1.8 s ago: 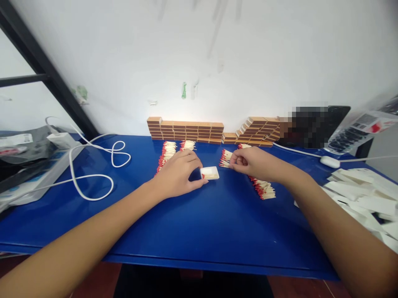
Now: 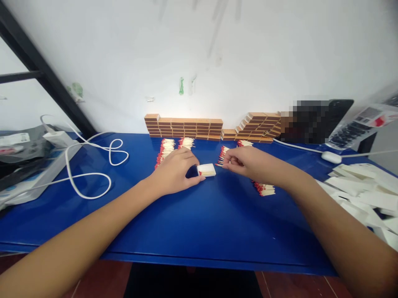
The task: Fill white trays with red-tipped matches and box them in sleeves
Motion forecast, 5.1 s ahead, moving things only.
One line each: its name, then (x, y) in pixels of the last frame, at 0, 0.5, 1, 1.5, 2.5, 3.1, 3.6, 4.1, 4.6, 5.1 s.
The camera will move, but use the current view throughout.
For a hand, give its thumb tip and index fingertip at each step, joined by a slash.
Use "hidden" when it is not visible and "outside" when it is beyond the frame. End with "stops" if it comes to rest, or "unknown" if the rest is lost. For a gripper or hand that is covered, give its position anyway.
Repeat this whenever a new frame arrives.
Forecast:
red-tipped match: (220, 166) (207, 172) hidden hidden hidden hidden hidden hidden hidden hidden
red-tipped match: hidden hidden (223, 167) (222, 168) (208, 170) hidden hidden hidden hidden hidden
red-tipped match: hidden hidden hidden hidden hidden hidden (224, 165) (226, 167) (211, 169) (209, 174)
right hand: (223, 166)/(228, 171) (213, 172)/(213, 176) (226, 161)/(231, 164) (228, 166)/(230, 170) (213, 170)/(214, 173) (216, 165)/(216, 168) (228, 164)/(234, 169) (228, 166)/(237, 169) (218, 172)/(223, 175) (219, 172)/(220, 175)

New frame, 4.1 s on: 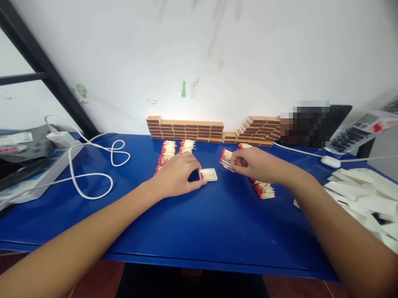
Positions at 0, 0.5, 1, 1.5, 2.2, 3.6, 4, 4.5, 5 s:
red-tipped match: (227, 168) (212, 170) (210, 175) hidden hidden hidden hidden hidden hidden
red-tipped match: hidden hidden hidden hidden (223, 167) (216, 163) (208, 174) hidden hidden
right hand: (229, 167)/(238, 171) (219, 173)/(224, 177) (220, 173)/(221, 176) (223, 167)/(225, 170) (226, 165)/(231, 170) (223, 163)/(226, 168) (215, 174)/(218, 178) (223, 161)/(225, 165) (233, 162)/(233, 165)

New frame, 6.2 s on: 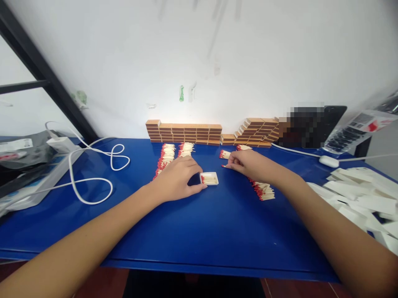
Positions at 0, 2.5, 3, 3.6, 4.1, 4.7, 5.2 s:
red-tipped match: (226, 166) (225, 164) (210, 174) hidden hidden hidden hidden
right hand: (226, 164)/(233, 168) (229, 164)/(233, 169) (215, 171)/(217, 176) (226, 160)/(228, 162) (230, 160)/(230, 161) (231, 158)/(231, 161) (231, 158)/(233, 163)

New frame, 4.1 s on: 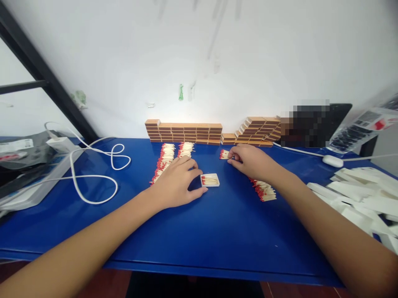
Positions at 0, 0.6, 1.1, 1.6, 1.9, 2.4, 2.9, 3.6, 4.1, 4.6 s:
red-tipped match: hidden (225, 162) (224, 161) (223, 162) (224, 162) (220, 161) (209, 178) hidden hidden hidden
left hand: (206, 189)/(203, 177) (205, 187)/(202, 178) (205, 186)/(202, 177) (205, 186)/(207, 169) (204, 186)/(204, 172) (204, 185)/(203, 177) stops
right hand: (230, 160)/(230, 162) (231, 159)/(231, 161) (231, 158)/(233, 164) (226, 159)/(228, 162) (227, 159)/(229, 161) (225, 160)/(229, 165) (214, 176)/(217, 181) (228, 159)/(228, 160) stops

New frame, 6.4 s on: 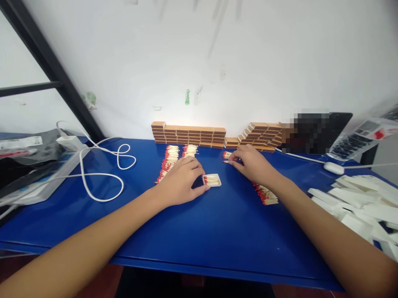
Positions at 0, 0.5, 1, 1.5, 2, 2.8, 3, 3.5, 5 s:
red-tipped match: (228, 161) (227, 163) (210, 177) hidden hidden hidden hidden hidden hidden
red-tipped match: hidden hidden hidden hidden (227, 161) (218, 169) (210, 177) hidden hidden
right hand: (230, 161)/(230, 164) (229, 161)/(233, 166) (213, 174)/(214, 178) (229, 161)/(229, 161) (229, 160)/(228, 160) (219, 168)/(222, 172) (211, 175)/(213, 180) (214, 170)/(216, 173) (218, 168)/(221, 171)

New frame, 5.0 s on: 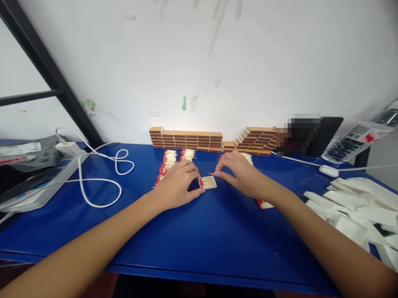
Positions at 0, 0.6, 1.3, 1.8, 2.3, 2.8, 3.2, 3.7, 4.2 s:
red-tipped match: hidden hidden (226, 162) (224, 166) (208, 182) hidden hidden hidden hidden
right hand: (215, 173)/(218, 175) (221, 164)/(222, 167) (227, 163)/(226, 162) (228, 165)/(229, 167) (211, 180)/(214, 184) (219, 167)/(218, 171) (229, 163)/(227, 161) (228, 163)/(226, 162) (227, 164)/(226, 165)

